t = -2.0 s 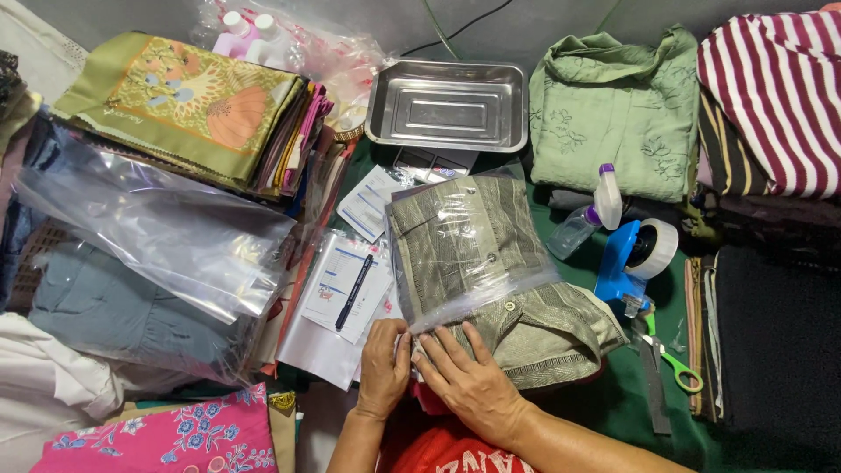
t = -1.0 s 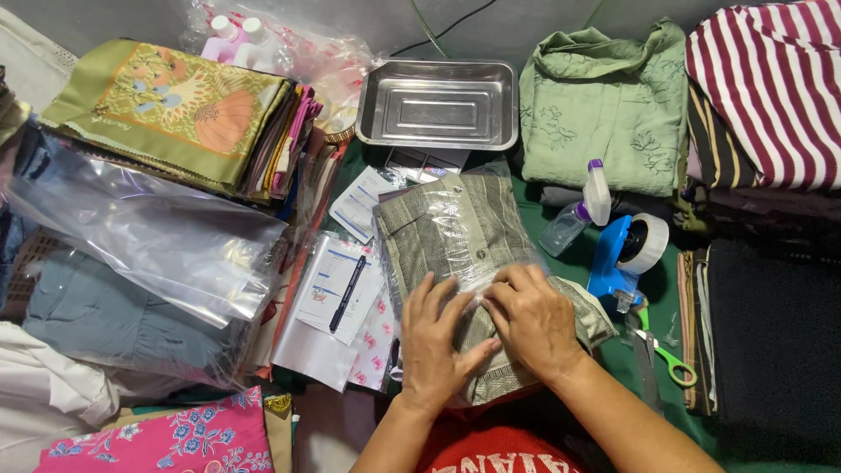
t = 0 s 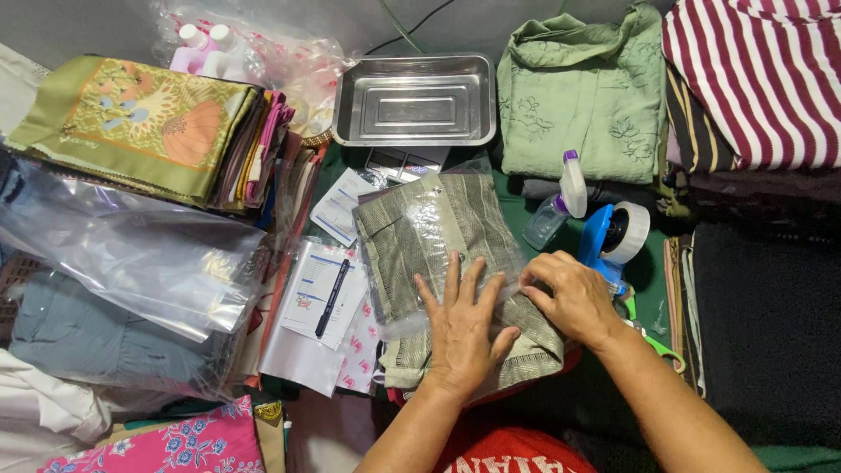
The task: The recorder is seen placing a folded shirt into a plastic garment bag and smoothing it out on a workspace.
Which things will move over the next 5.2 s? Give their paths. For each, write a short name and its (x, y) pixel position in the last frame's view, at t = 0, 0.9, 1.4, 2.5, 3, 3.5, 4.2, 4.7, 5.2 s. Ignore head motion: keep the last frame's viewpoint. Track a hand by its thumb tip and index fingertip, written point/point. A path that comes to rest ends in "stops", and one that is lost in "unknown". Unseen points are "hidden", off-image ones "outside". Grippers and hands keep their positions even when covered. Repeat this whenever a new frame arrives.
folded olive striped shirt bundle: (449, 276) (456, 274) (452, 271) (451, 266) (451, 270) (447, 267) (459, 274) (464, 274) (467, 277)
clear plastic garment bag: (440, 250) (448, 247) (446, 244) (447, 235) (449, 238) (449, 236) (460, 241) (465, 243) (467, 245)
left hand: (518, 335)/(502, 274) (548, 305)/(525, 282) (532, 303)/(526, 279) (509, 296)/(519, 283) (535, 314)/(531, 292) (543, 328)/(536, 281) (515, 322)/(505, 276) (526, 327)/(505, 280) (510, 343)/(499, 283)
right hand: (525, 291)/(528, 281) (545, 289)/(540, 275) (547, 297)/(545, 287) (527, 294)/(520, 280) (524, 294)/(522, 282) (540, 319)/(532, 306) (532, 322)/(538, 315) (525, 317)/(531, 308) (510, 329)/(514, 291)

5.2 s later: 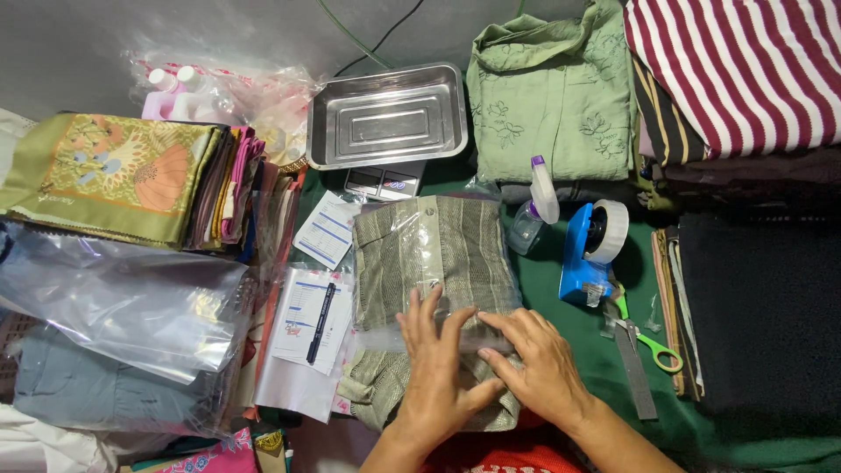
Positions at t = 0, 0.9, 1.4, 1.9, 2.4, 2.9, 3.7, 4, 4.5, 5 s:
folded olive striped shirt bundle: (435, 305) (436, 309) (428, 320) (428, 317) (433, 320) (428, 326) (422, 326) (423, 326) (426, 319) (442, 318)
clear plastic garment bag: (432, 272) (431, 282) (419, 292) (419, 287) (422, 288) (418, 290) (411, 298) (413, 301) (414, 291) (432, 291)
left hand: (486, 368)/(466, 309) (388, 380)/(385, 367) (366, 390)/(359, 357) (372, 382)/(355, 365) (379, 376)/(363, 364) (376, 382)/(362, 387) (363, 422)/(357, 406) (382, 422)/(369, 419) (333, 343)/(335, 329) (351, 279)/(376, 286)
right hand: (485, 354)/(484, 315) (430, 396)/(431, 328) (444, 403)/(427, 369) (376, 410)/(380, 368) (350, 363)/(346, 340) (349, 273)/(330, 225) (321, 257)/(340, 208) (338, 332)/(326, 289) (439, 229)/(449, 203) (471, 235)/(470, 235)

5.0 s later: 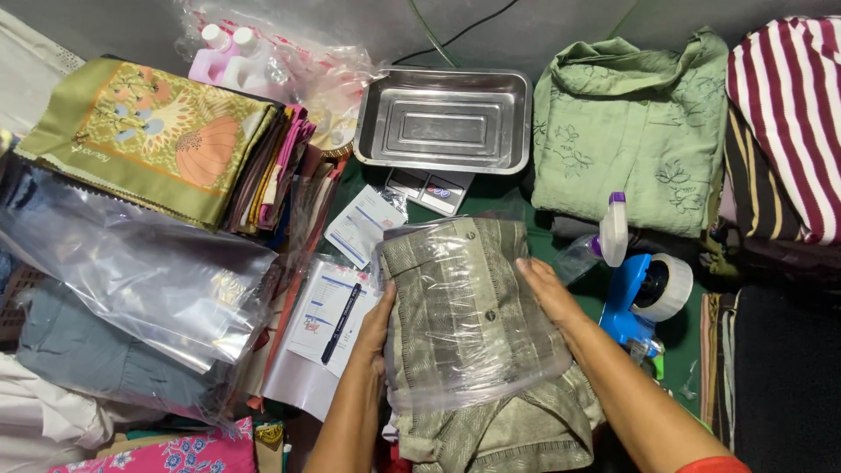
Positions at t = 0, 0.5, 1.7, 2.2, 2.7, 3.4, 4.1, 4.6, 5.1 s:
folded olive striped shirt bundle: (476, 342) (477, 352) (481, 355) (473, 318) (474, 317) (478, 313) (471, 316) stops
clear plastic garment bag: (470, 311) (473, 333) (479, 332) (467, 284) (469, 281) (478, 293) (470, 287) stops
left hand: (393, 286)/(412, 294) (399, 342)/(407, 329) (419, 407)/(409, 369) (407, 351)/(400, 327) (424, 371)/(422, 351) (495, 381)/(487, 381) (569, 358)/(565, 353) (583, 399)/(577, 381) (564, 407)/(575, 372)
right hand: (522, 262)/(514, 259) (534, 324)/(548, 288) (568, 382)/(565, 351) (549, 319)/(543, 288) (547, 352)/(552, 329) (555, 371)/(569, 356) (573, 356)/(570, 343) (574, 353)/(573, 335) (556, 333)/(554, 316)

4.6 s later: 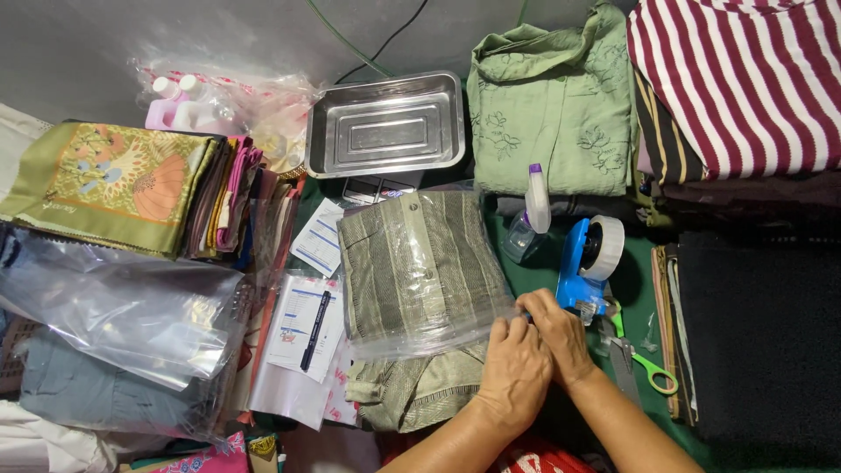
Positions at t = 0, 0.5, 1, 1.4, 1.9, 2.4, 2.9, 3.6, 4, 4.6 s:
folded olive striped shirt bundle: (427, 305) (427, 304) (431, 295) (437, 299) (434, 303) (437, 308) (434, 313) (423, 321) (429, 314) (429, 324)
clear plastic garment bag: (423, 272) (423, 271) (429, 261) (435, 265) (431, 271) (430, 278) (425, 281) (413, 291) (418, 283) (419, 305)
left hand: (537, 361)/(532, 346) (522, 372)/(526, 337) (515, 369)/(524, 341) (511, 391)/(538, 342) (383, 348)/(370, 327) (379, 355)/(376, 354) (365, 369)/(364, 352) (366, 394)/(360, 395) (358, 386)/(363, 382) (391, 425)/(374, 424)
right hand: (527, 320)/(523, 303) (518, 306)/(513, 290) (535, 344)/(530, 335) (545, 358)/(537, 334) (463, 354)/(464, 343) (411, 398)/(413, 338) (425, 398)/(419, 344) (440, 399)/(415, 369) (384, 377)/(379, 365) (420, 432)/(419, 418)

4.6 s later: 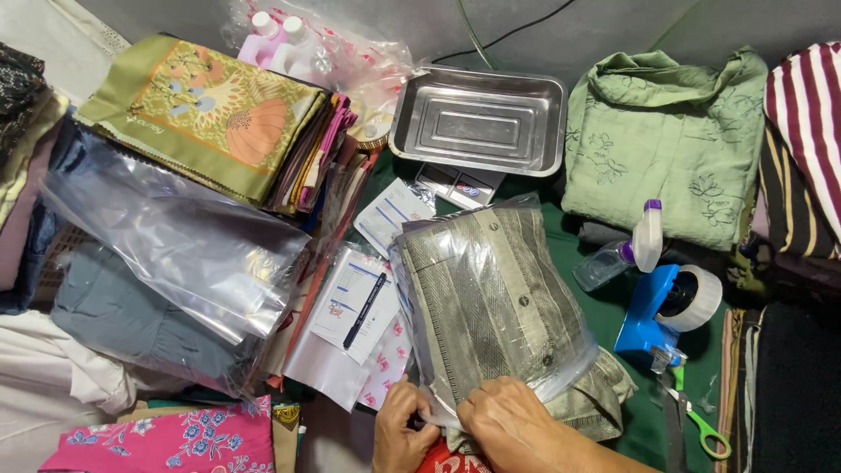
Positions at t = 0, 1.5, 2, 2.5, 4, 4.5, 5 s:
folded olive striped shirt bundle: (499, 326) (508, 335) (494, 310) (488, 328) (504, 303) stops
clear plastic garment bag: (491, 305) (504, 312) (491, 278) (486, 296) (504, 274) (512, 273) (512, 281)
left hand: (436, 418)/(421, 413) (421, 384)/(432, 373) (389, 361)/(403, 348) (400, 389)/(395, 361) (566, 349)/(565, 339) (586, 359)/(592, 345) (593, 375)/(594, 357)
right hand: (480, 434)/(481, 420) (600, 381)/(582, 362) (608, 354)/(595, 333) (593, 386)/(594, 366) (587, 334)/(596, 329) (597, 343)/(608, 330) (601, 372)/(598, 350)

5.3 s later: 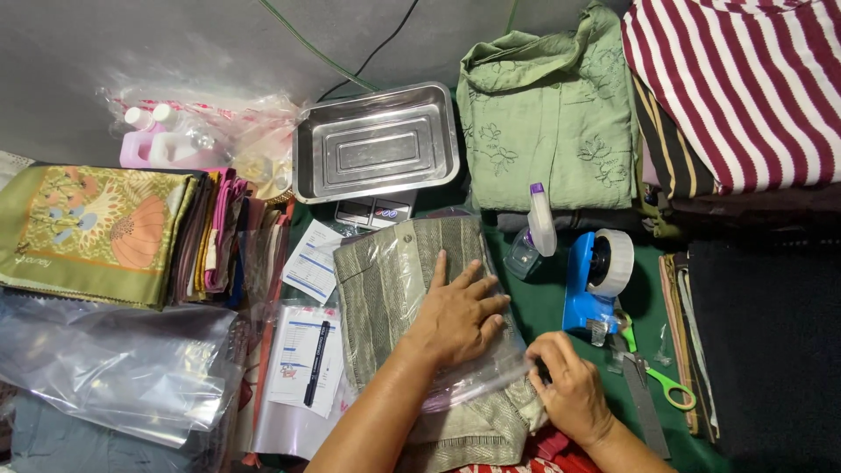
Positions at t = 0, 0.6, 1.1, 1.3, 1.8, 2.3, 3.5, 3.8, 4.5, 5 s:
folded olive striped shirt bundle: (428, 339) (433, 341) (428, 336) (432, 344) (436, 338) (418, 315) (417, 333) (415, 337) (412, 349) (413, 340)
clear plastic garment bag: (426, 311) (432, 319) (425, 314) (430, 328) (435, 318) (413, 294) (414, 318) (411, 322) (406, 336) (408, 328)
left hand: (502, 319)/(510, 298) (487, 312)/(495, 290) (474, 414)/(469, 410) (477, 445)/(476, 434) (513, 338)/(524, 315) (478, 307)/(501, 289) (420, 419)/(409, 399) (418, 424)/(406, 418) (362, 456)/(356, 437) (369, 427)/(363, 410)
right hand: (533, 370)/(534, 354) (540, 403)/(545, 393) (530, 382)/(526, 370) (538, 412)/(536, 403) (541, 398)/(540, 376) (519, 325)/(522, 312) (486, 418)/(479, 407) (471, 433)/(467, 404) (436, 443)/(415, 433) (373, 463)/(362, 436)

